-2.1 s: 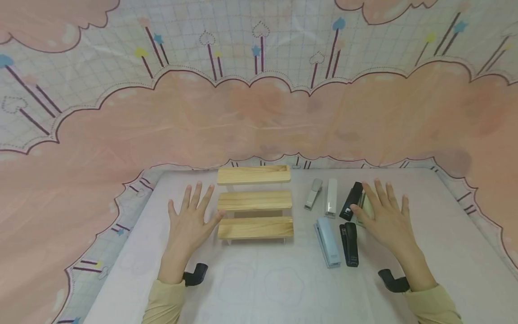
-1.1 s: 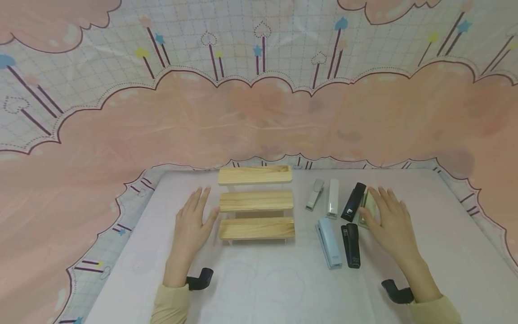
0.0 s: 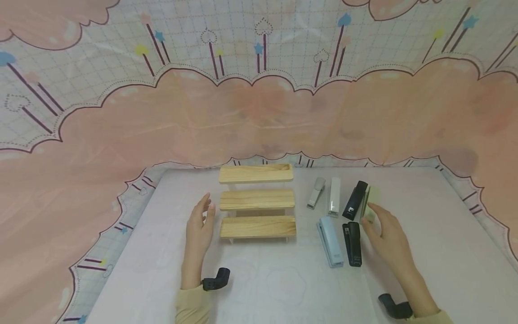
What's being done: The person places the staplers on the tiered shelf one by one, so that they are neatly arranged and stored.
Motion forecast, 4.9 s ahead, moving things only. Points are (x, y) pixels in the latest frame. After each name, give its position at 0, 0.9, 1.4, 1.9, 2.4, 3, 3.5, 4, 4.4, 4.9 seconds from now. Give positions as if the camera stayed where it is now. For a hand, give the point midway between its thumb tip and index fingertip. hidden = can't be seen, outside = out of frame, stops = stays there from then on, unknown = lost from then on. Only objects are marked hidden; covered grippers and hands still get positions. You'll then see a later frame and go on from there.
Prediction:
black stapler: (353, 244) (353, 244) (352, 244) (352, 244) (352, 242) (353, 242) (352, 237) (352, 227) (346, 216) (337, 203)
left hand: (206, 199) (209, 207) (215, 218) (216, 221) stops
right hand: (361, 210) (352, 222) (347, 229) (346, 231) (347, 230) (348, 230) (349, 226) (348, 216) (342, 206) (335, 195)

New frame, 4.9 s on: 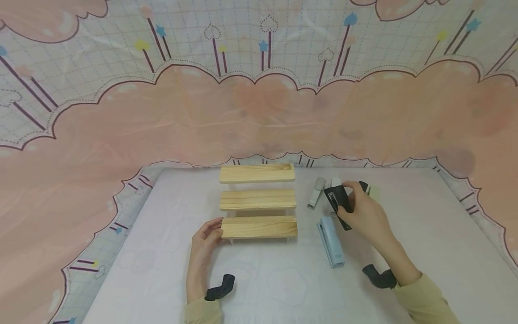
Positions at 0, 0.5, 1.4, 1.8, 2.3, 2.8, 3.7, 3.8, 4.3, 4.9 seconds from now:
black stapler: (340, 203) (331, 192) (303, 172) (286, 166) (257, 158) (237, 159) (232, 167) stops
right hand: (337, 195) (329, 185) (299, 164) (281, 157) (252, 151) (231, 153) (221, 161) (220, 162) (222, 163) (232, 159)

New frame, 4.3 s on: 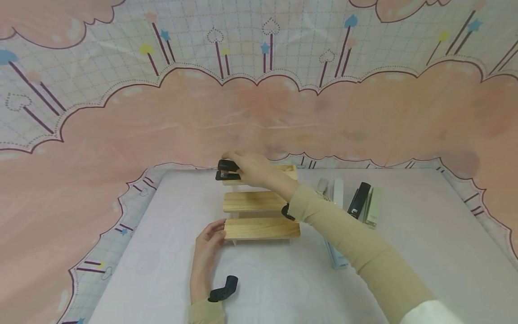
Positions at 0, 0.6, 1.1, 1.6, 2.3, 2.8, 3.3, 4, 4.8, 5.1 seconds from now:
light blue stapler: (336, 254) (336, 254) (336, 254) (336, 254) (336, 254) (336, 254) (336, 254) (335, 240) (334, 234) (335, 229)
right hand: (225, 164) (234, 161) (252, 163) (282, 170) (320, 199) (331, 220) (332, 227) (326, 229) (329, 225) (329, 221)

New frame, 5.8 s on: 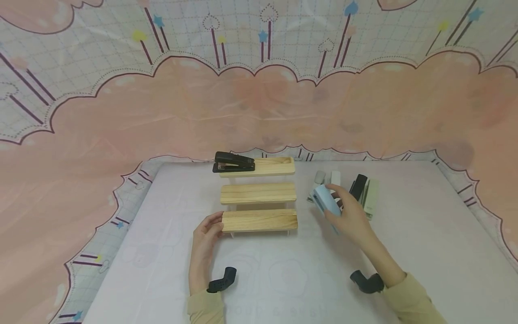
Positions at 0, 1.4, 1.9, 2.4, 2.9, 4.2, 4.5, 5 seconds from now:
light blue stapler: (327, 205) (298, 161) (282, 157) (277, 159) stops
right hand: (321, 198) (293, 156) (278, 151) (269, 152) (266, 153) (292, 152) (309, 156) (342, 168)

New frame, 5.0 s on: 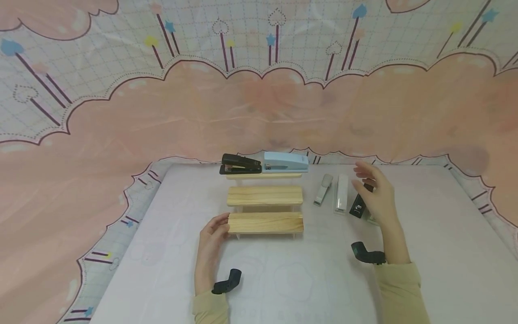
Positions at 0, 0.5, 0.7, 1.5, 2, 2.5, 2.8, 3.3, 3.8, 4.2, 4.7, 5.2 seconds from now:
pale green stapler: (378, 194) (378, 194) (378, 194) (380, 198) (380, 197) (382, 199) (386, 196) (394, 187) (386, 177) (374, 174) (354, 179) (326, 186)
right hand: (349, 171) (368, 187) (372, 190) (378, 198) (376, 198) (378, 199) (382, 198) (388, 192) (377, 185) (361, 183) (342, 186) (319, 190)

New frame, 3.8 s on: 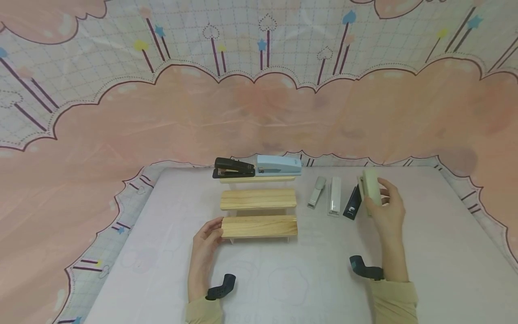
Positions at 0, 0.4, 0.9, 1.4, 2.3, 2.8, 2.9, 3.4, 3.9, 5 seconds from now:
pale green stapler: (370, 189) (357, 188) (338, 189) (315, 193) (294, 190) (274, 190) (269, 190) (252, 189) (237, 191) (231, 195)
right hand: (369, 188) (354, 186) (335, 189) (312, 194) (290, 190) (271, 188) (267, 188) (249, 185) (234, 187) (227, 191)

